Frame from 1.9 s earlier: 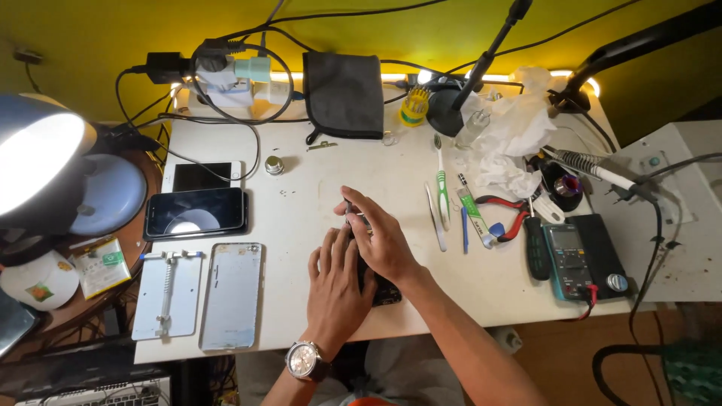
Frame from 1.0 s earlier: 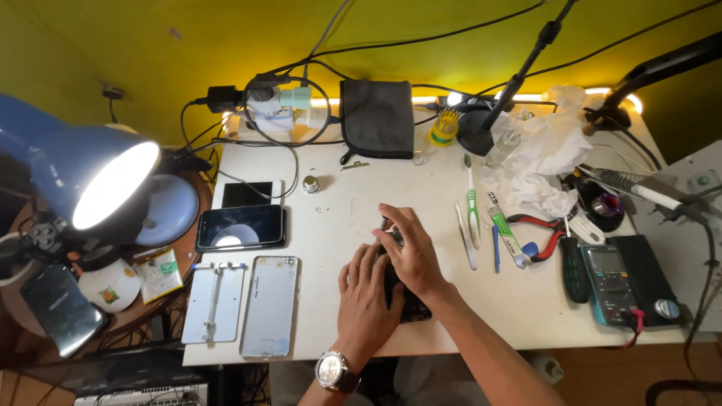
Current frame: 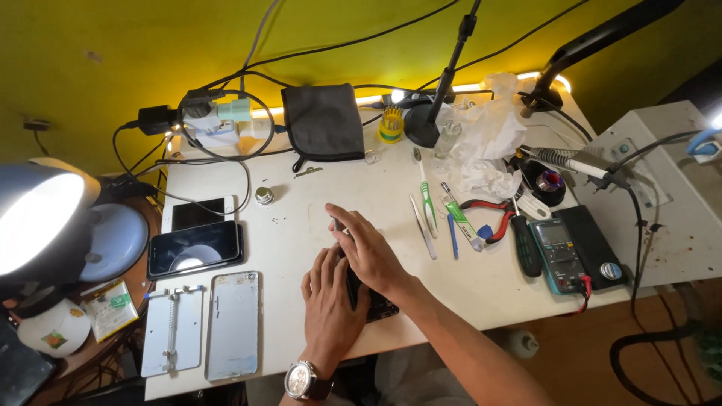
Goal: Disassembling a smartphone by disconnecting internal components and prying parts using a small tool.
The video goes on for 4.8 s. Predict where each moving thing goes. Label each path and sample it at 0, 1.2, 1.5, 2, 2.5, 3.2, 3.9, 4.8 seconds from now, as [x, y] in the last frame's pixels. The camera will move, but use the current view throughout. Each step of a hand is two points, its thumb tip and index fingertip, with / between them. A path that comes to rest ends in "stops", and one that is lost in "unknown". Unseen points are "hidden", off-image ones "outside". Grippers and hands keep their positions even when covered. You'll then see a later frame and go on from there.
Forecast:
small silver precision screwdriver: [335, 223] [348, 219] [346, 220] [393, 208] [415, 209] [395, 217] [349, 220] [337, 221]
left hand: [363, 284]/[351, 257] [351, 278]/[335, 259] [336, 262]/[323, 248] [297, 233]/[298, 230] [283, 220]/[286, 215] [395, 284]/[382, 261] [385, 284]/[366, 256] [384, 284]/[366, 254]
right hand: [338, 235]/[330, 207] [351, 227]/[356, 191] [347, 228]/[359, 189] [388, 216]/[414, 180] [410, 216]/[443, 187] [387, 224]/[421, 191] [346, 229]/[358, 197] [332, 229]/[333, 199]

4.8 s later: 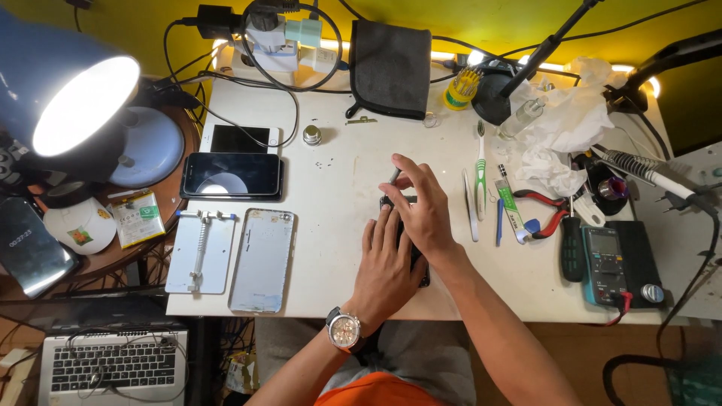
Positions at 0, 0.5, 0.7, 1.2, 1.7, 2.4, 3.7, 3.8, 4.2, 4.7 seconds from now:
right hand: [384, 187]/[397, 155] [394, 188]/[400, 154] [389, 190]/[390, 156] [388, 187]/[391, 158] [395, 186]/[391, 155] [382, 190]/[389, 156] [387, 190]/[403, 154] [397, 185]/[408, 151] stops

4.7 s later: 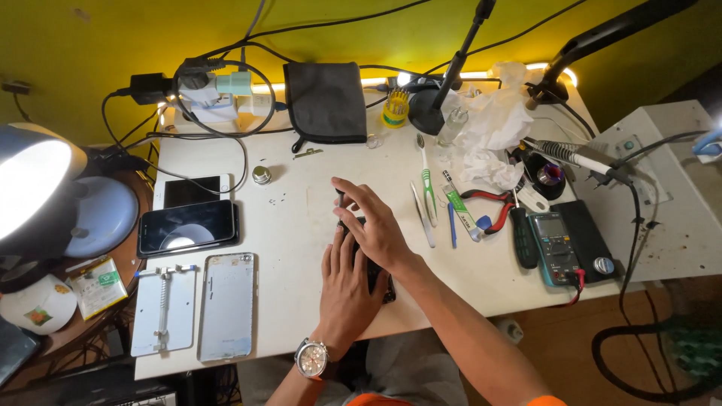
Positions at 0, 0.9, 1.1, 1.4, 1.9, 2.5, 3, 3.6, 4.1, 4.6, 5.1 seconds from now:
small silver precision screwdriver: [341, 202] [372, 208] [393, 200] [410, 205] [412, 203] [415, 203] [409, 210] [401, 214] [403, 222] [402, 214] [374, 190]
left hand: [383, 269]/[367, 233] [338, 240]/[338, 239] [326, 231]/[324, 230] [281, 201]/[280, 199] [265, 202]/[266, 199] [331, 249]/[333, 242] [349, 247]/[338, 228] [349, 247]/[340, 228] [372, 281]/[351, 243] [373, 279]/[353, 242] [370, 278]/[358, 236]
right hand: [338, 210]/[335, 181] [370, 215]/[397, 172] [390, 208]/[418, 172] [405, 210]/[437, 182] [406, 208]/[437, 180] [409, 208]/[442, 182] [407, 208]/[433, 182] [395, 223]/[398, 206] [437, 222]/[443, 212] [399, 221]/[400, 196] [375, 193]/[389, 160]

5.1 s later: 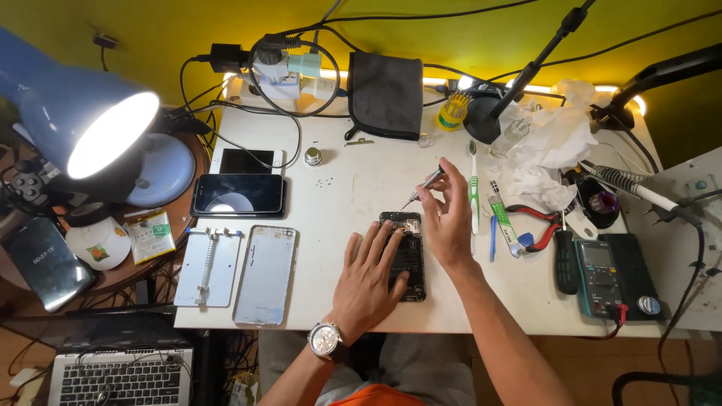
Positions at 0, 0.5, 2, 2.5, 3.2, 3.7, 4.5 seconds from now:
small silver precision screwdriver: [423, 188] [415, 192] [404, 196] [401, 195] [403, 192] [423, 187] [393, 200]
left hand: [405, 274]/[400, 231] [407, 276]/[399, 229] [407, 278]/[398, 233] [406, 278]/[399, 233] [407, 279]/[398, 232] [403, 268]/[381, 225] [401, 271]/[384, 234]
right hand: [426, 191]/[446, 161] [414, 195]/[430, 168] [397, 199]/[412, 172] [390, 206]/[408, 172] [400, 197]/[410, 167] [413, 196]/[442, 160] [393, 214]/[386, 171]

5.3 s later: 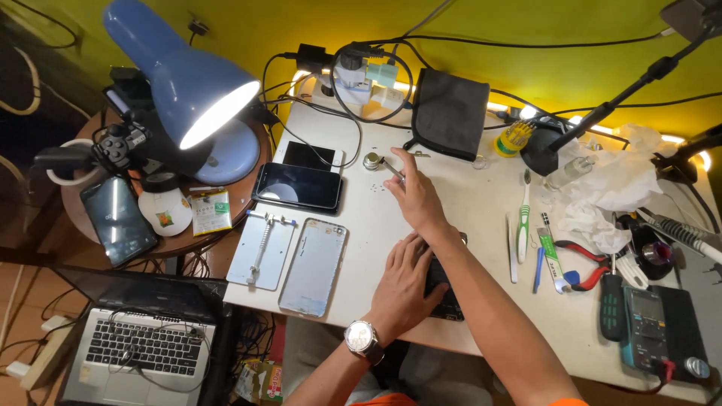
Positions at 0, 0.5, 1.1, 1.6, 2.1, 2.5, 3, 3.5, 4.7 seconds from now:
small silver precision screwdriver: [394, 170] [475, 189] [502, 236] [505, 238] [505, 238] [506, 239] [513, 236] stops
opened black smartphone with exposed battery: [444, 275] [444, 275] [444, 275] [444, 275] [444, 275] [447, 272] [452, 257] [455, 245] [461, 242]
left hand: [449, 287]/[435, 246] [445, 287]/[434, 246] [451, 293]/[444, 256] [454, 293]/[438, 261] [453, 293]/[442, 270] [454, 290]/[444, 269] [455, 275]/[442, 252] [447, 285]/[450, 266] [448, 288]/[453, 269]
right hand: [389, 181]/[393, 151] [475, 196]/[486, 163] [499, 234]/[533, 214] [500, 236]/[537, 218] [499, 237]/[536, 217] [500, 238]/[538, 218] [505, 240]/[556, 221] stops

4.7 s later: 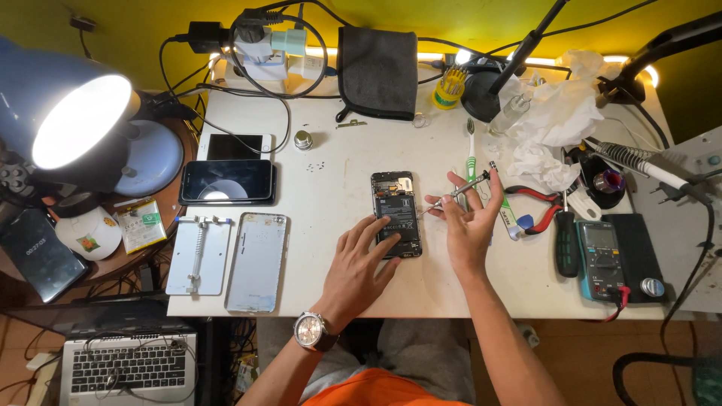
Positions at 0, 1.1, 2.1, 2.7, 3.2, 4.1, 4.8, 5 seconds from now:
small silver precision screwdriver: [460, 191] [440, 227] [421, 233] [421, 226] [418, 230] [426, 223] stops
left hand: [397, 259]/[399, 239] [389, 250]/[392, 233] [437, 318]/[425, 271] [438, 317]/[426, 270] stops
right hand: [446, 199]/[495, 173] [428, 237]/[463, 218] [413, 237]/[432, 228] [418, 237]/[426, 214] [411, 242]/[425, 218] [416, 235]/[437, 210] [425, 229]/[438, 200] [417, 230]/[439, 205]

